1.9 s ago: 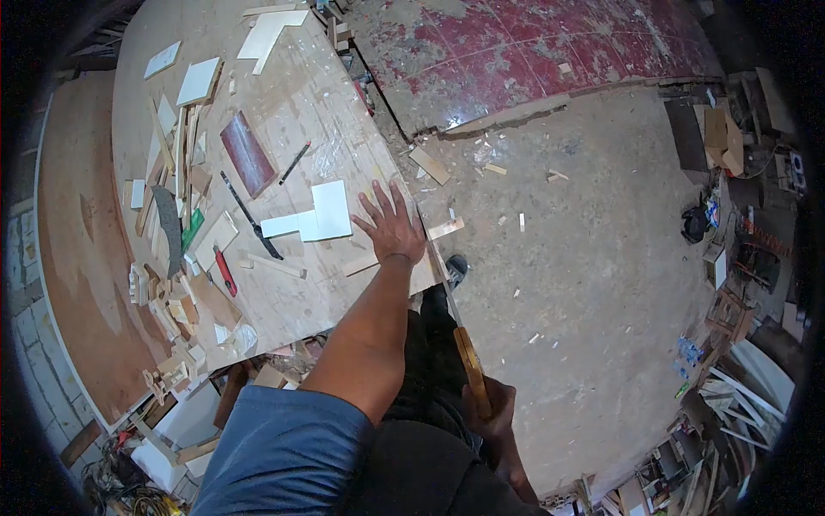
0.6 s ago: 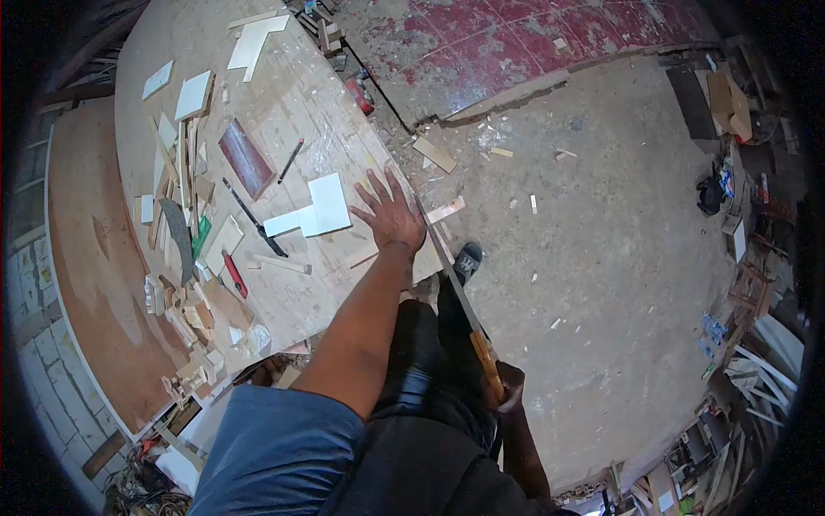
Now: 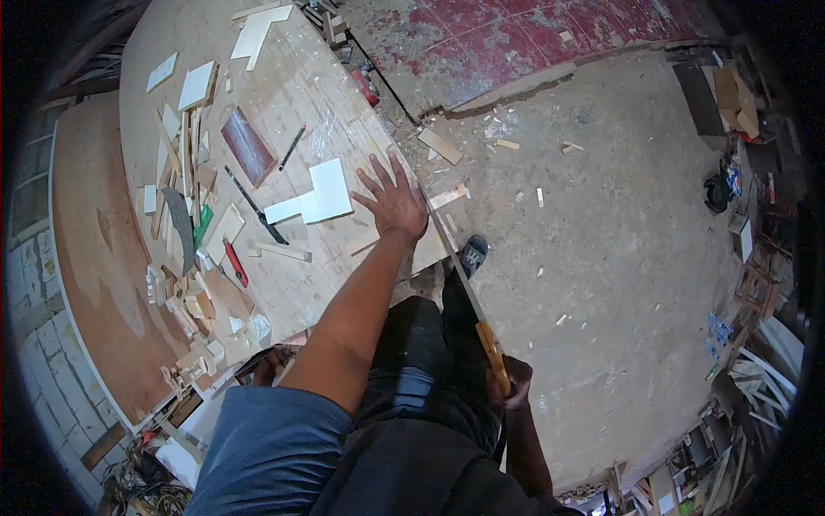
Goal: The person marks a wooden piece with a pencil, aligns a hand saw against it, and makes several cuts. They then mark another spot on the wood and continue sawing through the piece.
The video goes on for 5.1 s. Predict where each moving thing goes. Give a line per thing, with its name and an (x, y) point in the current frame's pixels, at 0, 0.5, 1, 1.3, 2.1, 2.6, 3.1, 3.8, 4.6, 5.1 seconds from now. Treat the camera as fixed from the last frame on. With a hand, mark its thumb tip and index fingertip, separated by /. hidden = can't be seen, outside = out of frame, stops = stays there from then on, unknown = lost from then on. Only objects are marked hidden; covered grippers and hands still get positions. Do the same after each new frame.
hand saw with yellow wooden handle: (481, 322) (469, 326) (462, 312) (468, 319) (463, 301) (462, 294) (468, 302) (441, 279) (439, 251) (447, 270)
right hand: (486, 375)/(496, 377) (470, 384)/(483, 383) (470, 370)/(475, 380) (474, 377)/(480, 382) (472, 353)/(480, 363) (472, 345)/(480, 352) (477, 351)/(483, 358) (438, 351)/(452, 357) (443, 308)/(456, 320) (454, 325)/(463, 337)

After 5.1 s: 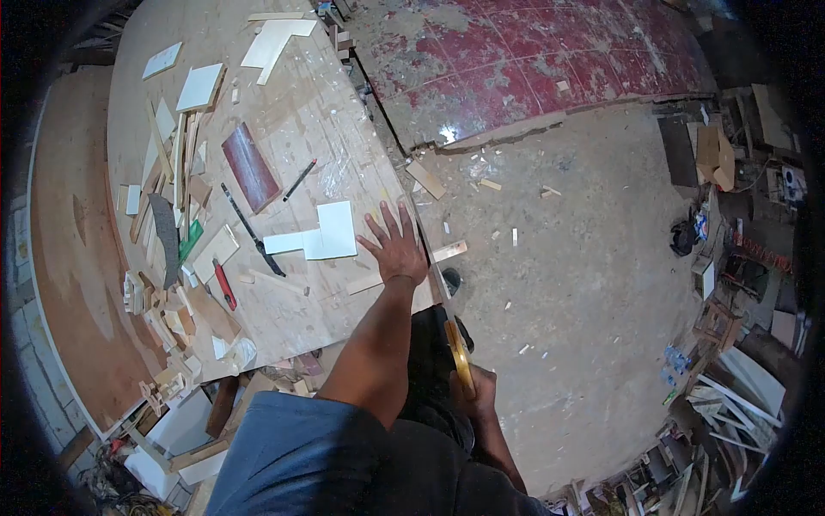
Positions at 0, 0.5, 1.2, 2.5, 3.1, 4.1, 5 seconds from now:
hand saw with yellow wooden handle: (450, 322) (458, 327) (458, 340) (460, 347) (452, 327) (453, 340) (439, 311)
right hand: (455, 370)/(462, 380) (459, 385)/(469, 390) (462, 388)/(469, 393) (464, 400)/(468, 404) (454, 378)/(457, 381) (455, 402)/(461, 404) (431, 386)/(446, 376)

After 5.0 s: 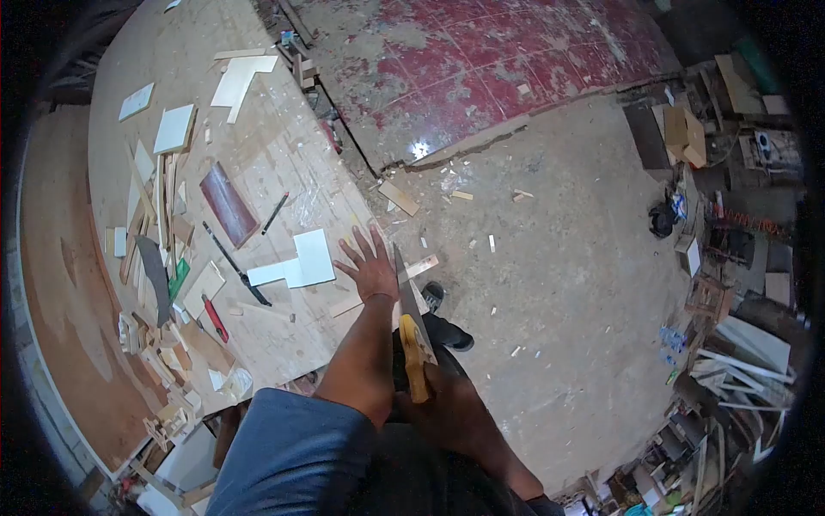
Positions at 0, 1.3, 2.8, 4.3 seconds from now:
hand saw with yellow wooden handle: (409, 322) (419, 338) (412, 300) (405, 295)
right hand: (409, 392)/(422, 382) (419, 396)/(430, 394) (417, 344)/(429, 355) (412, 340)/(422, 348)

